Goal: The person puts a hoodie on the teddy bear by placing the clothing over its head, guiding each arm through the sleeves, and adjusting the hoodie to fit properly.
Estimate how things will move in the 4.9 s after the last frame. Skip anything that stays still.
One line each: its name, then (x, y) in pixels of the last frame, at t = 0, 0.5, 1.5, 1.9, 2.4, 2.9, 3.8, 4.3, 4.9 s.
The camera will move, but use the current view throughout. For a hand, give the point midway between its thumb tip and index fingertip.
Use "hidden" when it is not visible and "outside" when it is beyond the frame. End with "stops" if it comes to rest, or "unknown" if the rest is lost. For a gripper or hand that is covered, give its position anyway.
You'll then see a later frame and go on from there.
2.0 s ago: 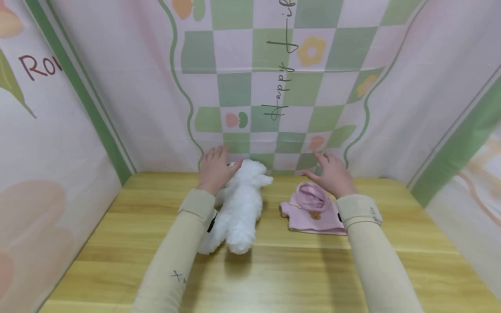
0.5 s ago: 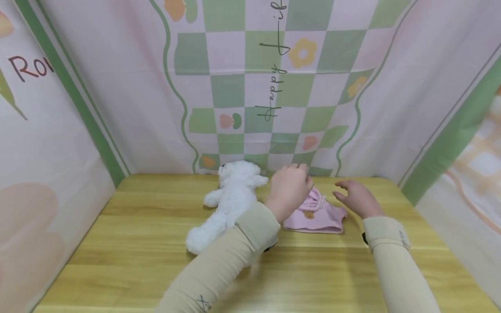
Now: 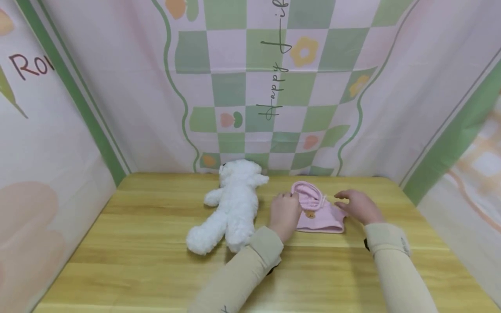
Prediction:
small pink hoodie: (314, 210) (311, 210) (310, 213) (310, 216) (312, 209) (315, 195) (313, 166) (280, 155) (238, 160)
left hand: (308, 204) (298, 208) (301, 216) (301, 213) (301, 205) (303, 191) (297, 157) (264, 145) (224, 150)
right hand: (345, 201) (340, 207) (335, 214) (335, 212) (339, 204) (346, 191) (348, 163) (316, 150) (273, 154)

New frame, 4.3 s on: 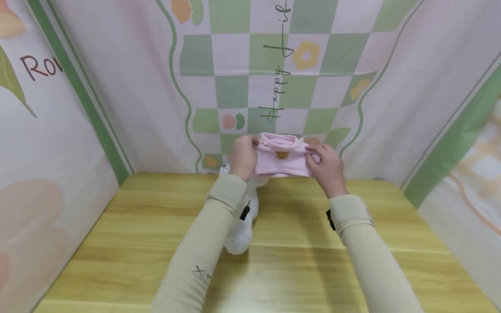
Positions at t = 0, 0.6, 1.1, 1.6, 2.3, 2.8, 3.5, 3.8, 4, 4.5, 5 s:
white teddy bear: (250, 202) (250, 202) (250, 202) (250, 202) (235, 202) (242, 203) (261, 204) (269, 206) (271, 208) (269, 208) (267, 209)
small pink hoodie: (282, 156) (240, 161) (230, 174) (233, 181) (238, 180) (245, 181) (263, 182) (270, 184) (272, 185) (268, 185) (266, 184)
left hand: (266, 146) (227, 151) (218, 167) (226, 180) (233, 183) (240, 184) (256, 187) (263, 188) (264, 189) (259, 187) (263, 193)
right hand: (318, 152) (275, 156) (262, 166) (261, 179) (264, 181) (274, 183) (293, 185) (300, 187) (302, 187) (295, 190) (293, 192)

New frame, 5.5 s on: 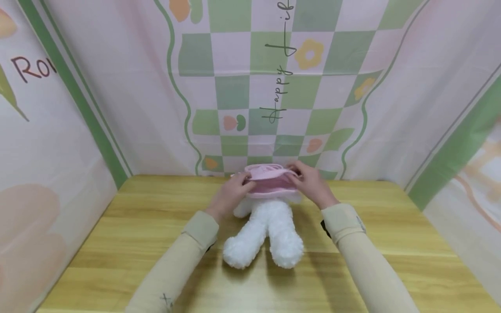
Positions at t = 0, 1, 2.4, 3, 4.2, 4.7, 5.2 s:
small pink hoodie: (270, 181) (260, 153) (262, 167) (262, 158) (266, 164) (265, 167) (265, 170)
left hand: (264, 186) (247, 158) (261, 172) (257, 165) (256, 167) (257, 172) (256, 178)
right hand: (297, 173) (287, 153) (286, 169) (292, 153) (293, 165) (298, 174) (296, 176)

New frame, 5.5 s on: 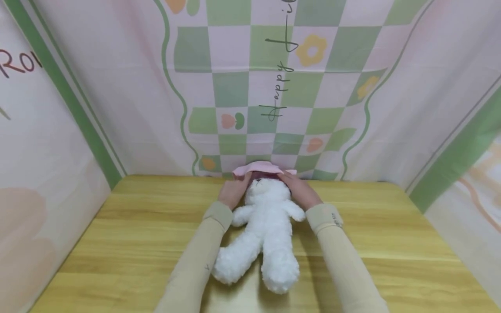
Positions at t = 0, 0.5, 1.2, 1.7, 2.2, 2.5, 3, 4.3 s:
left hand: (255, 179) (254, 185) (256, 191) (264, 190) (263, 192) (261, 191) (262, 190) (269, 183)
right hand: (294, 178) (290, 185) (293, 188) (289, 188) (291, 191) (291, 189) (293, 190) (285, 183)

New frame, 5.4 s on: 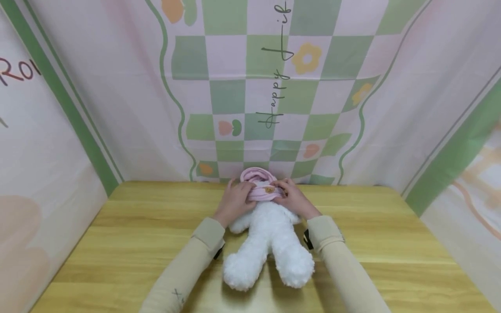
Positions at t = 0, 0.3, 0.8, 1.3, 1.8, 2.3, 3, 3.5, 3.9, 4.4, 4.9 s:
left hand: (266, 193) (267, 195) (266, 203) (269, 189) (273, 187) (275, 186) (261, 184) (257, 203) (261, 199) (254, 206) (263, 204)
right hand: (283, 191) (282, 194) (285, 190) (288, 194) (291, 194) (294, 207) (266, 189) (266, 191) (272, 192) (281, 187) (279, 187)

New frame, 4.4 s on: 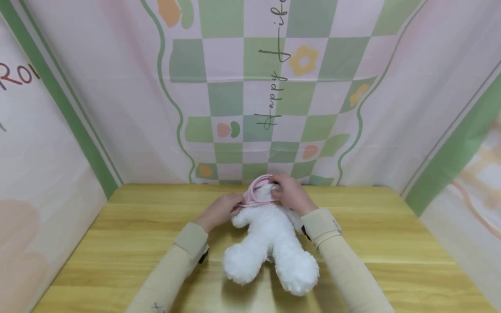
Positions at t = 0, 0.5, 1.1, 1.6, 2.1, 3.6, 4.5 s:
left hand: (253, 207) (262, 205) (268, 209) (276, 214) (283, 218) (279, 218) (271, 223)
right hand: (280, 188) (278, 188) (283, 206) (282, 213) (288, 209) (288, 213) (284, 216)

